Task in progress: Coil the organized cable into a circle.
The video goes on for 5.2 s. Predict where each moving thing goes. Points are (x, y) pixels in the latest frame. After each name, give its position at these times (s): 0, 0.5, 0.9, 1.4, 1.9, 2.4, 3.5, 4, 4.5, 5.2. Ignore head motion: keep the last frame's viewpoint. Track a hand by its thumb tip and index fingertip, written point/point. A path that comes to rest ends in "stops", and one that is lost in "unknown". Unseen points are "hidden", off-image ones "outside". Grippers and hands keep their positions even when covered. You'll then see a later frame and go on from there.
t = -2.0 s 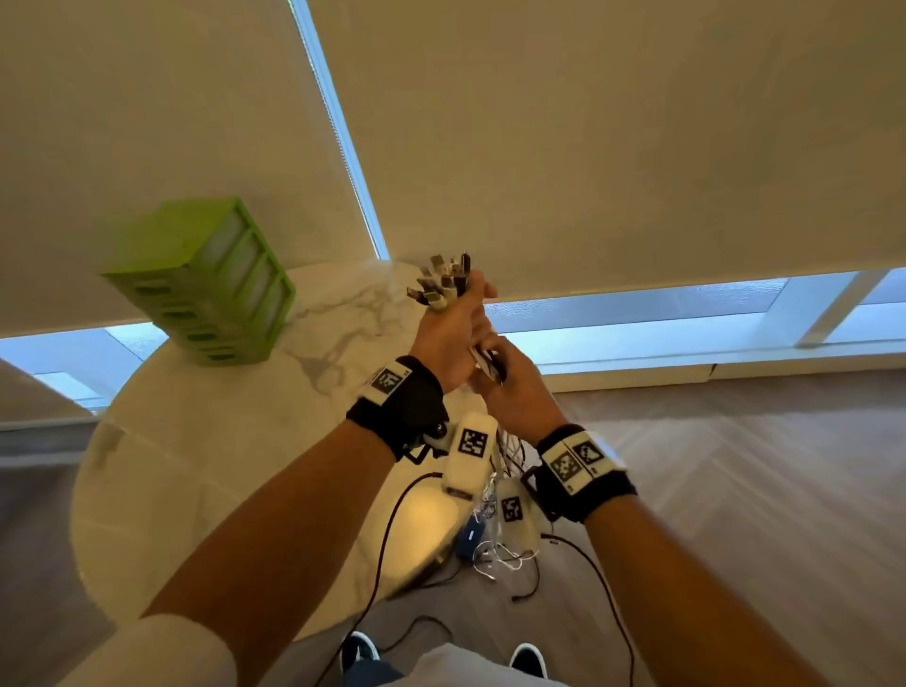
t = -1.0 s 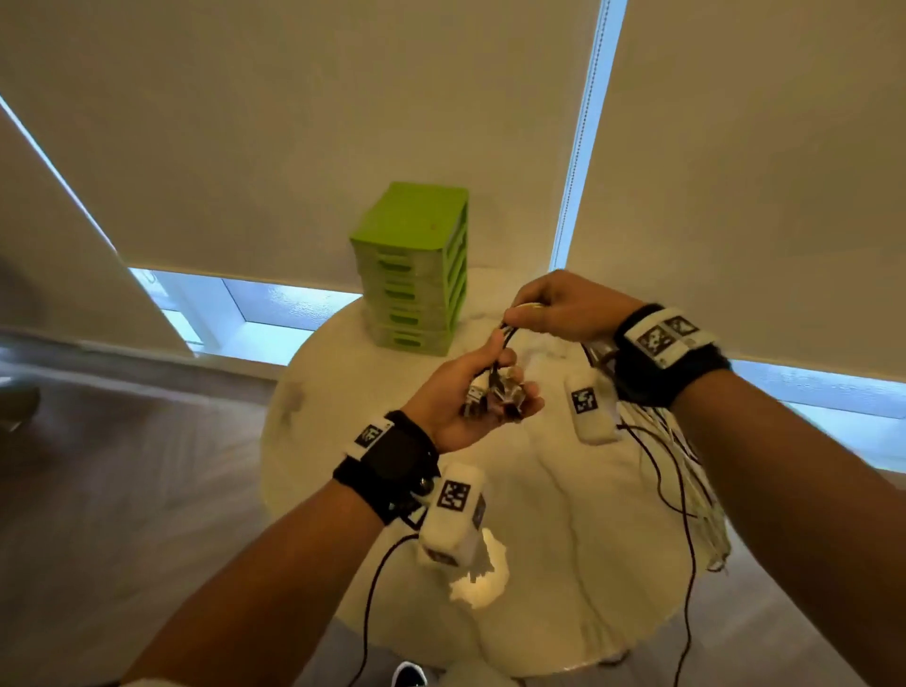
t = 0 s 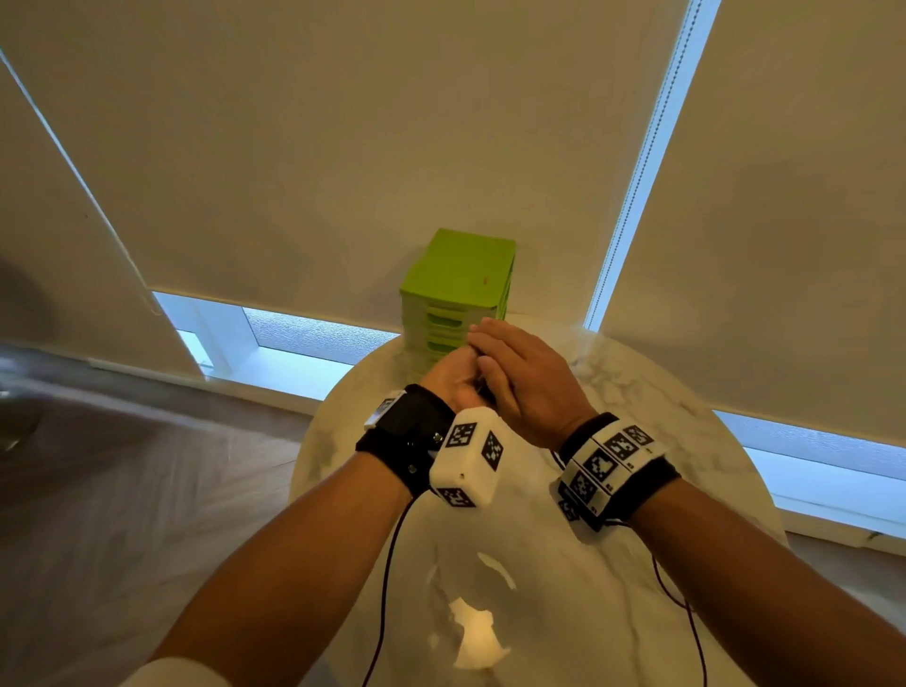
bundle of black and white cables: (484, 390) (494, 384) (501, 380) (505, 401) (473, 367) (486, 404) (510, 401) (513, 405) (517, 408) (530, 404)
left hand: (497, 370)/(513, 352) (490, 339)/(518, 346) (502, 327)/(507, 350) (539, 384)/(564, 365) (461, 334)/(460, 327) (486, 396)/(522, 383) (517, 392)/(536, 401) (537, 388)/(544, 402) (538, 357)/(566, 394) (562, 395)/(571, 394)
right hand: (488, 352)/(474, 334) (484, 347)/(474, 324) (512, 376)/(503, 319) (495, 326)/(520, 344) (514, 429)/(542, 439) (523, 425)/(520, 419) (499, 364)/(495, 388) (506, 329)/(526, 394) (505, 342)/(523, 388) (523, 313)/(546, 387)

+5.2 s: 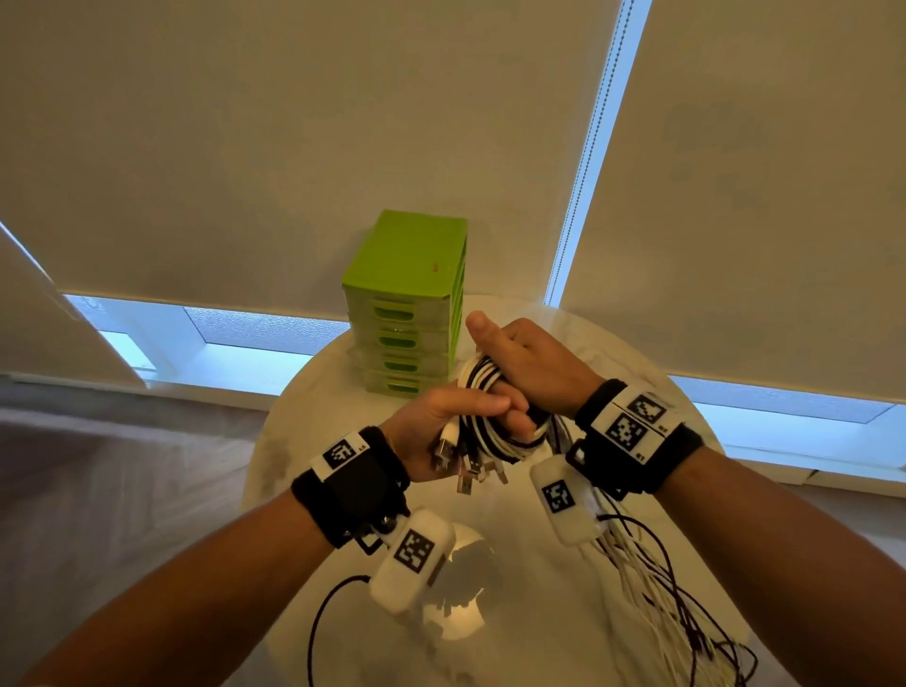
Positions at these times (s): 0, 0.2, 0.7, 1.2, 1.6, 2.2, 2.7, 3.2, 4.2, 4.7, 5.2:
bundle of black and white cables: (486, 419) (479, 417) (478, 415) (446, 403) (454, 408) (454, 414) (484, 452) (501, 442) (481, 383) (441, 354) (431, 368)
left hand: (518, 410)/(528, 404) (502, 380)/(538, 378) (479, 390)/(506, 374) (447, 360)/(466, 339) (477, 368)/(481, 368) (485, 387)/(487, 403) (520, 379)/(551, 466) (522, 430)/(569, 444) (500, 351)/(539, 349) (443, 307)/(481, 301) (461, 332)/(457, 321)
right hand: (471, 316)/(503, 394) (481, 302)/(492, 387) (495, 338)/(476, 382) (481, 478)/(482, 463) (508, 452)/(502, 447) (491, 455)/(476, 438) (494, 439)/(508, 378) (508, 355)/(485, 385) (526, 326)/(473, 364) (468, 436)/(479, 435) (494, 452)/(497, 447)

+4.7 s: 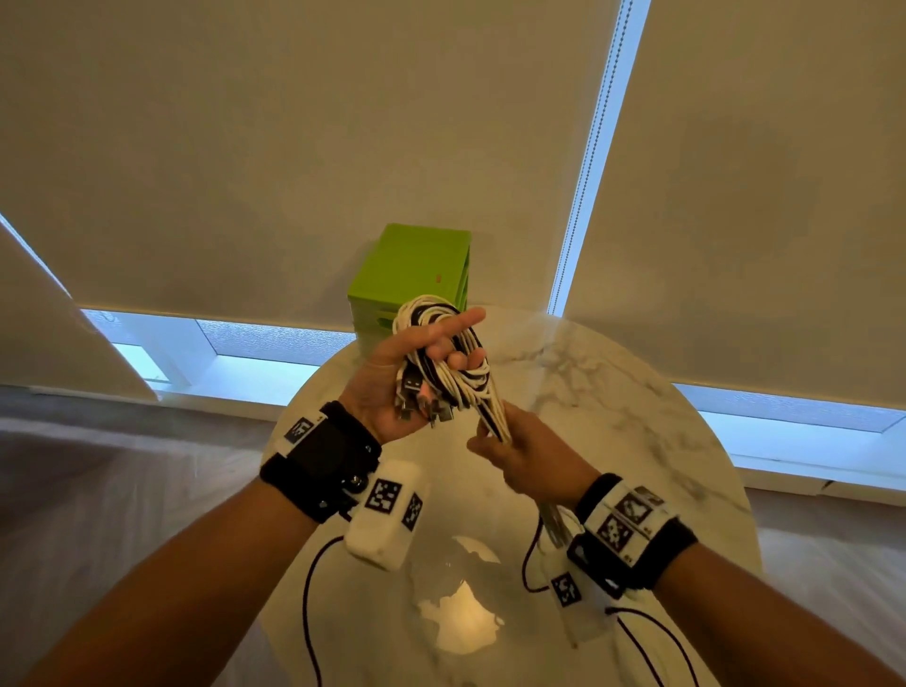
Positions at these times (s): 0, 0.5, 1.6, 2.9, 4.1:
bundle of black and white cables: (443, 361) (434, 375) (490, 442) (460, 402) (478, 380)
left hand: (443, 315)/(482, 310) (463, 339)/(459, 330) (480, 362)/(552, 443) (482, 369)/(521, 401) (500, 349)/(519, 373)
right hand: (471, 441)/(481, 440) (495, 457)/(498, 452) (486, 369)/(460, 356) (489, 334)/(504, 367) (522, 320)/(473, 361)

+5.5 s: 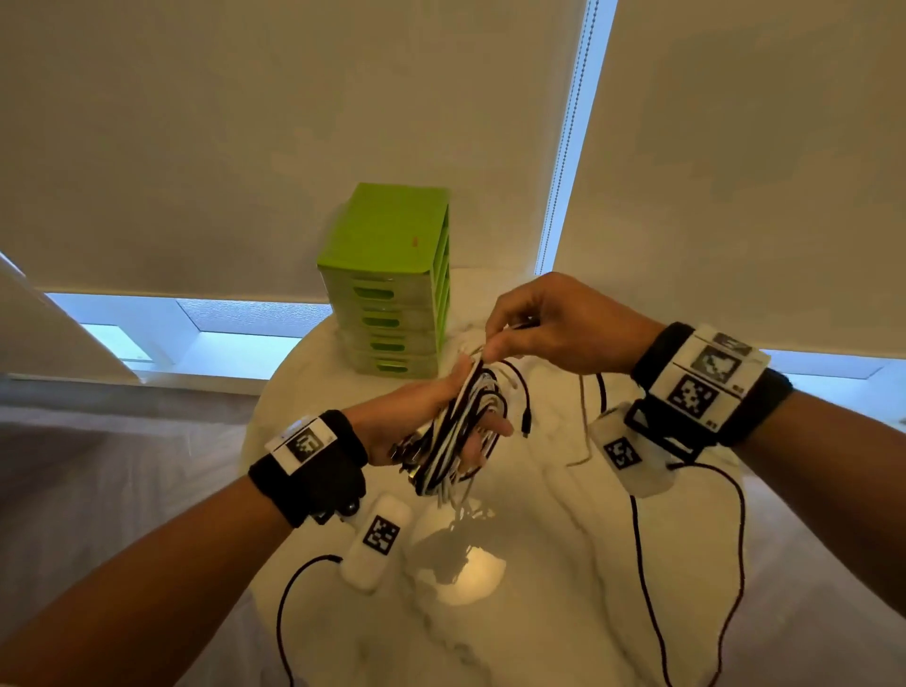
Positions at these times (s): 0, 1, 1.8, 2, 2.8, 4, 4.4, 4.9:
bundle of black and white cables: (456, 431) (416, 323) (434, 355) (434, 401) (461, 421) (409, 350) (408, 407) (416, 461)
left hand: (485, 357)/(508, 424) (427, 283)/(486, 303) (488, 319)/(466, 352) (497, 339)/(487, 391) (468, 392)/(522, 413) (452, 358)/(446, 336) (459, 342)/(456, 375) (437, 368)/(479, 420)
right hand: (478, 351)/(484, 355) (486, 344)/(461, 394) (446, 438)/(472, 460) (450, 455)/(457, 422) (487, 302)/(489, 377) (428, 442)/(415, 449) (414, 431)/(399, 416) (403, 421)/(382, 388)

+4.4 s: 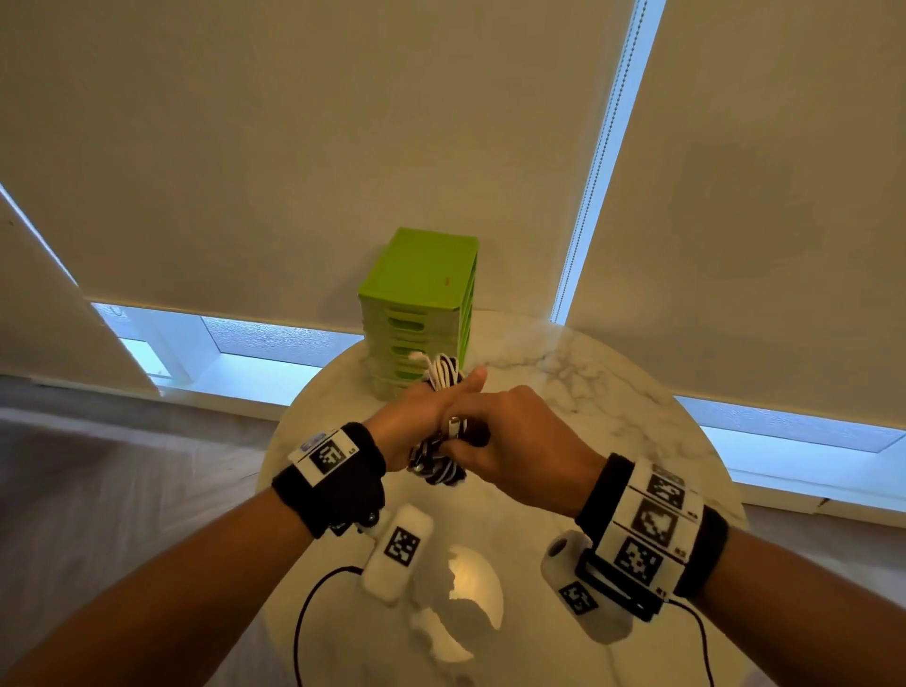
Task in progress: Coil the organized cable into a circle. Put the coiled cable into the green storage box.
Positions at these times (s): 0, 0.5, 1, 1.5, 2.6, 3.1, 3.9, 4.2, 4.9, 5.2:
bundle of black and white cables: (440, 421) (444, 470) (480, 473) (493, 431) (379, 302) (360, 300) (379, 302) (378, 308) (384, 315) (386, 321)
clear drawer with green handle: hidden (407, 395) (407, 395) hidden hidden hidden (413, 407) (413, 415) (407, 448) (406, 450)
left hand: (490, 366)/(482, 398) (468, 388)/(504, 438) (472, 416)/(522, 436) (487, 433)/(526, 416) (372, 305)/(388, 290) (355, 300)/(363, 287) (373, 301)/(381, 293) (374, 306)/(381, 297) (380, 312)/(381, 301) (377, 321)/(391, 302)
right hand: (446, 441)/(433, 427) (436, 431)/(419, 401) (448, 399)/(444, 425) (492, 400)/(466, 381) (389, 293)/(392, 258) (357, 297)/(376, 264) (419, 405)/(416, 419) (441, 419)/(454, 419) (443, 440)/(449, 440) (443, 417)/(463, 415)

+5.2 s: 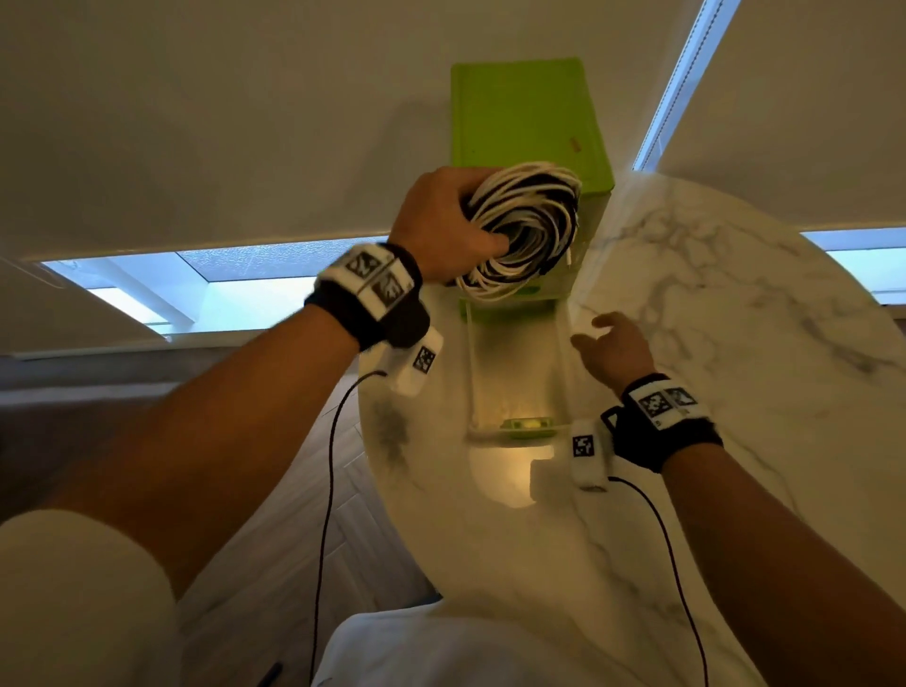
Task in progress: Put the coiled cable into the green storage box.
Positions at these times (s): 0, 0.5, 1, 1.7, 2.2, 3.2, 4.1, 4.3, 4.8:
bundle of black and white cables: (518, 231) (518, 357) (527, 341) (519, 340) (509, 343) (512, 347) (515, 330) (514, 331) (510, 302)
clear drawer with green handle: (518, 375) (518, 375) (518, 375) (518, 375) (518, 375) (518, 375) (518, 375) (514, 371) (512, 330)
left hand: (509, 235)/(516, 198) (523, 361)/(512, 353) (532, 336)/(525, 350) (525, 316)/(522, 333) (473, 345)/(476, 321) (503, 356)/(471, 343) (492, 298)/(480, 281) (533, 202)/(530, 153) (536, 194)/(540, 140)
right hand: (574, 335)/(591, 325) (579, 320)/(576, 295) (495, 377)/(520, 319) (500, 373)/(514, 318) (483, 374)/(489, 323) (500, 386)/(492, 331) (504, 383)/(502, 327) (523, 437)/(504, 333) (550, 329)/(576, 301)

